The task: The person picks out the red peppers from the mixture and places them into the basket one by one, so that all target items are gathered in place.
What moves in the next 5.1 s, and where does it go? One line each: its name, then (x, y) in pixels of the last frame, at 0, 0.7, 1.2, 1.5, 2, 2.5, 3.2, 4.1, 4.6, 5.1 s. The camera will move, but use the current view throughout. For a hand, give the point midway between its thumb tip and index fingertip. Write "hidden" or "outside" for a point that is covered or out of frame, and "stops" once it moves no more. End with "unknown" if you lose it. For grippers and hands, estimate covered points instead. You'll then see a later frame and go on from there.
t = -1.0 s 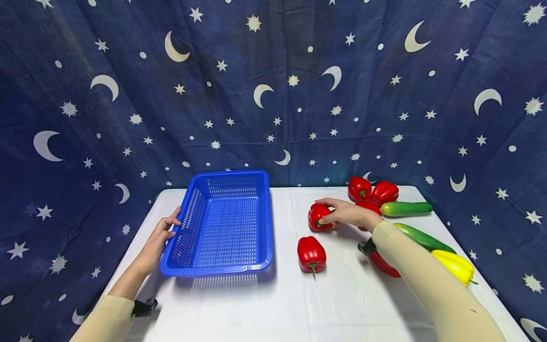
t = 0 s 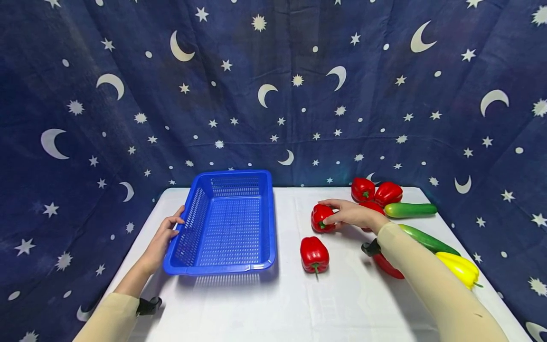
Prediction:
small red bell pepper: (323, 219) (323, 218) (320, 209) (312, 192) (290, 182) (267, 181) (233, 181) (217, 187) (218, 193) (218, 197)
right hand: (324, 214) (324, 216) (323, 205) (314, 189) (292, 179) (269, 176) (232, 176) (217, 183) (216, 190) (217, 194)

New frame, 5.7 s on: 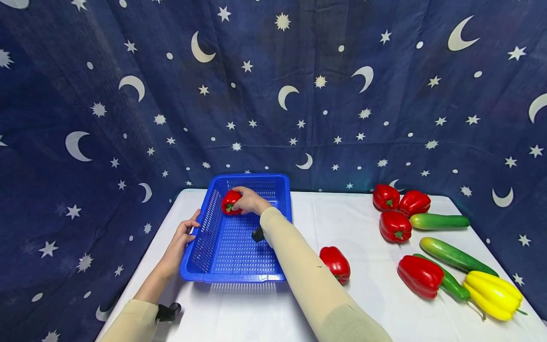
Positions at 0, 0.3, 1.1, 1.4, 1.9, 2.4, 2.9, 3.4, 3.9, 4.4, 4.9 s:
right hand: (233, 200) (234, 200) (237, 200) (240, 197) (247, 191) (262, 191) (285, 192) (304, 202) (317, 212) (334, 235) (339, 252)

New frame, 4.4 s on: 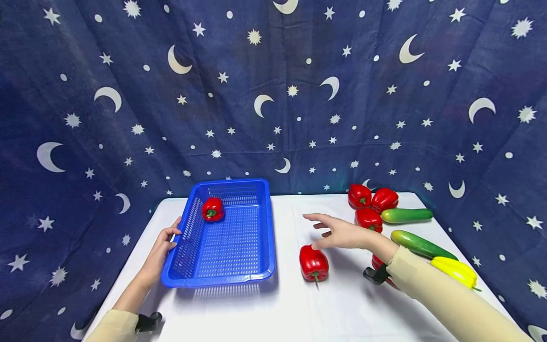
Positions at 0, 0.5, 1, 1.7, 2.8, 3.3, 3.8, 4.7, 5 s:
right hand: (310, 232) (316, 248) (319, 256) (317, 258) stops

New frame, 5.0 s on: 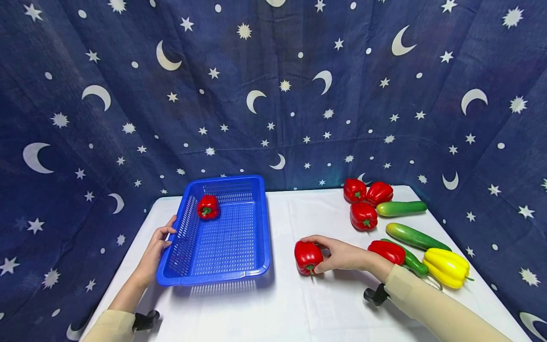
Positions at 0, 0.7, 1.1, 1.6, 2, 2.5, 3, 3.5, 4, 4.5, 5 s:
red bell pepper with long stem: (309, 257) (308, 257) (308, 258) (308, 257) (309, 257) (308, 251) (307, 231) (296, 212) (278, 199) (263, 192) (243, 188)
right hand: (310, 257) (310, 257) (310, 257) (310, 257) (310, 256) (310, 250) (308, 231) (297, 211) (278, 198) (263, 191) (243, 186)

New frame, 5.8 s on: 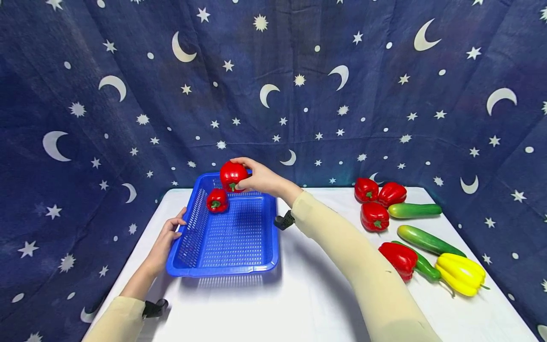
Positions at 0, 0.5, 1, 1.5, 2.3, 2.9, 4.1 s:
red bell pepper with long stem: (234, 177) (226, 174) (231, 185) (238, 194) (238, 198) stops
right hand: (234, 175) (227, 173) (232, 183) (238, 191) (238, 197) (239, 198) (241, 187)

